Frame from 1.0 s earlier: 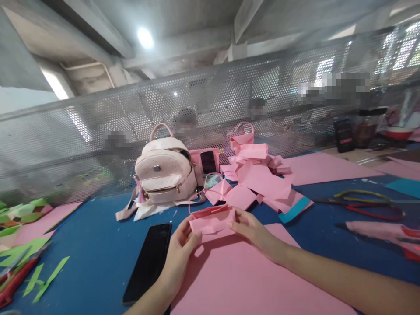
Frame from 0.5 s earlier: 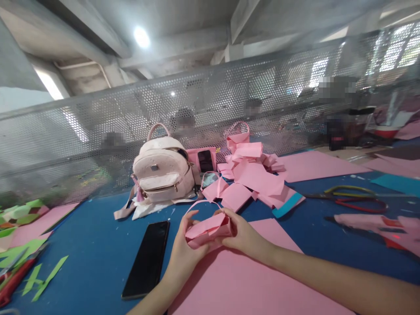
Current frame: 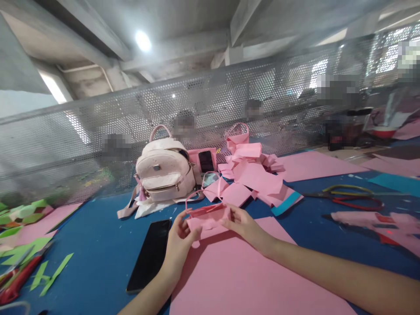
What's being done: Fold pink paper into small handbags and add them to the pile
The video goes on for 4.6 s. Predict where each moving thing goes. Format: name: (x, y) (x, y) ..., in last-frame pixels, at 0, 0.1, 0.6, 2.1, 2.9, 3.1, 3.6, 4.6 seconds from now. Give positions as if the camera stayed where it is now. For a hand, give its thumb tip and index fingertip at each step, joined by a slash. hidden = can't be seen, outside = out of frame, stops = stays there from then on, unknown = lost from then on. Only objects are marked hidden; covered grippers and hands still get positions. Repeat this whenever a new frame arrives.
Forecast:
small pink paper handbag: (208, 220) (208, 219) (214, 210) stops
left hand: (201, 225)/(192, 208) (199, 222)/(192, 208) (188, 217)/(184, 220) (186, 216)/(188, 238) (192, 218)/(190, 230) (194, 219)/(191, 227) (194, 220)/(193, 226) (190, 217)/(191, 234)
right hand: (219, 221)/(225, 217) (220, 217)/(230, 218) (225, 206)/(222, 205) stops

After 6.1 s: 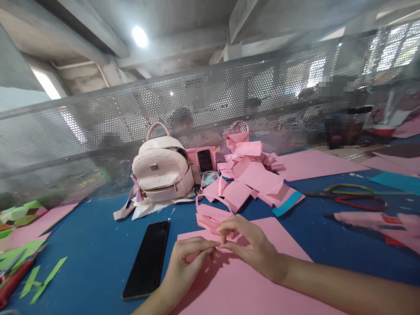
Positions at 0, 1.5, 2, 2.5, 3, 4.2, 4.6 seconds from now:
left hand: (212, 247)/(223, 244) (208, 235)/(214, 238) (202, 237)/(218, 234) (199, 235)/(215, 231) (204, 245)/(225, 237) (201, 237)/(219, 230) (202, 238)/(218, 230)
right hand: (221, 243)/(220, 235) (227, 232)/(223, 233) (223, 233)/(220, 232) (227, 228)/(223, 229) (225, 231)/(232, 243) (226, 226)/(230, 232) (224, 227)/(227, 230)

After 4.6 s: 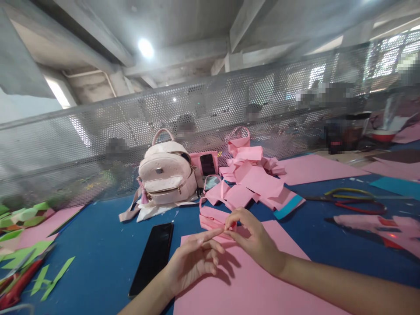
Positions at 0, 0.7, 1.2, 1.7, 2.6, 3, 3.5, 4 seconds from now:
small pink paper handbag: (215, 220) (215, 220) (215, 220) (215, 220) (217, 221) (216, 232) (217, 231) (213, 232)
left hand: (205, 237)/(220, 230) (222, 257)/(227, 227) (221, 260)/(228, 231) (228, 280)/(232, 233) (199, 228)/(197, 217) (213, 243)/(199, 212) (205, 232)/(197, 210) (205, 235)/(198, 212)
right hand: (226, 227)/(229, 229) (229, 229)/(227, 228) (229, 231)/(223, 227) (234, 218)/(230, 212) (222, 225)/(222, 202) (228, 216)/(226, 206) (222, 231)/(223, 207) (223, 234)/(223, 228)

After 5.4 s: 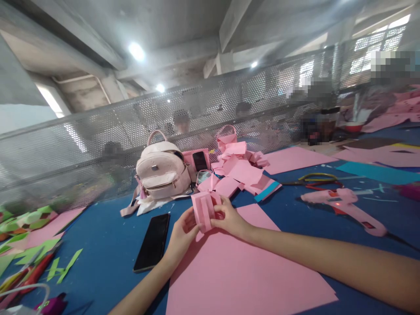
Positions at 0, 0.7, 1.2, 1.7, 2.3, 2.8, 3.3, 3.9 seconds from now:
left hand: (203, 223)/(198, 206) (203, 222)/(199, 206) (204, 225)/(200, 207) (203, 225)/(199, 206) (203, 226)/(200, 207) (202, 223)/(199, 206) (196, 216)/(190, 203) (201, 220)/(195, 205)
right hand: (208, 223)/(207, 216) (210, 220)/(208, 214) (210, 215)/(207, 207) (207, 209)/(205, 204) (208, 205)/(206, 201) (211, 222)/(206, 205) (203, 222)/(205, 220) (207, 215)/(210, 217)

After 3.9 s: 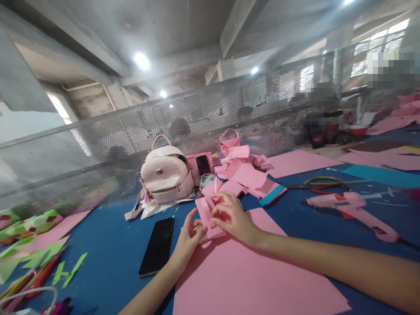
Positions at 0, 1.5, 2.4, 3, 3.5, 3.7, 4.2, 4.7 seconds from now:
small pink paper handbag: (210, 216) (202, 213) (224, 212) (206, 218) (211, 221) (204, 179) (236, 126) (231, 134)
left hand: (206, 224)/(200, 209) (203, 223)/(199, 208) (214, 241)/(208, 214) (204, 227)/(199, 217) (205, 227)/(200, 213) (202, 223)/(195, 208) (200, 221)/(200, 212) (200, 217)/(202, 212)
right hand: (212, 219)/(215, 221) (215, 219)/(203, 207) (214, 185)/(200, 185) (206, 183)/(198, 191) (201, 194)/(199, 201) (207, 149)/(200, 150) (220, 110)/(220, 108) (226, 114)/(224, 115)

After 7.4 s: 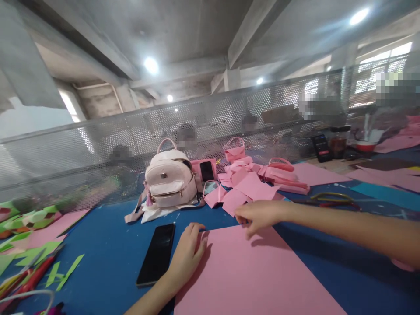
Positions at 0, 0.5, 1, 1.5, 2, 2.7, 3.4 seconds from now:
left hand: (204, 238)/(208, 231) (196, 238)/(202, 232) (191, 240)/(191, 222) (200, 250)/(212, 237) (205, 251)/(216, 244) (217, 257)/(217, 254) (233, 289)/(235, 257)
right hand: (245, 236)/(241, 224) (235, 244)/(231, 228) (234, 243)/(231, 227) (231, 247)/(229, 232) (238, 247)/(236, 248) (219, 236)/(215, 240) (238, 237)/(230, 240)

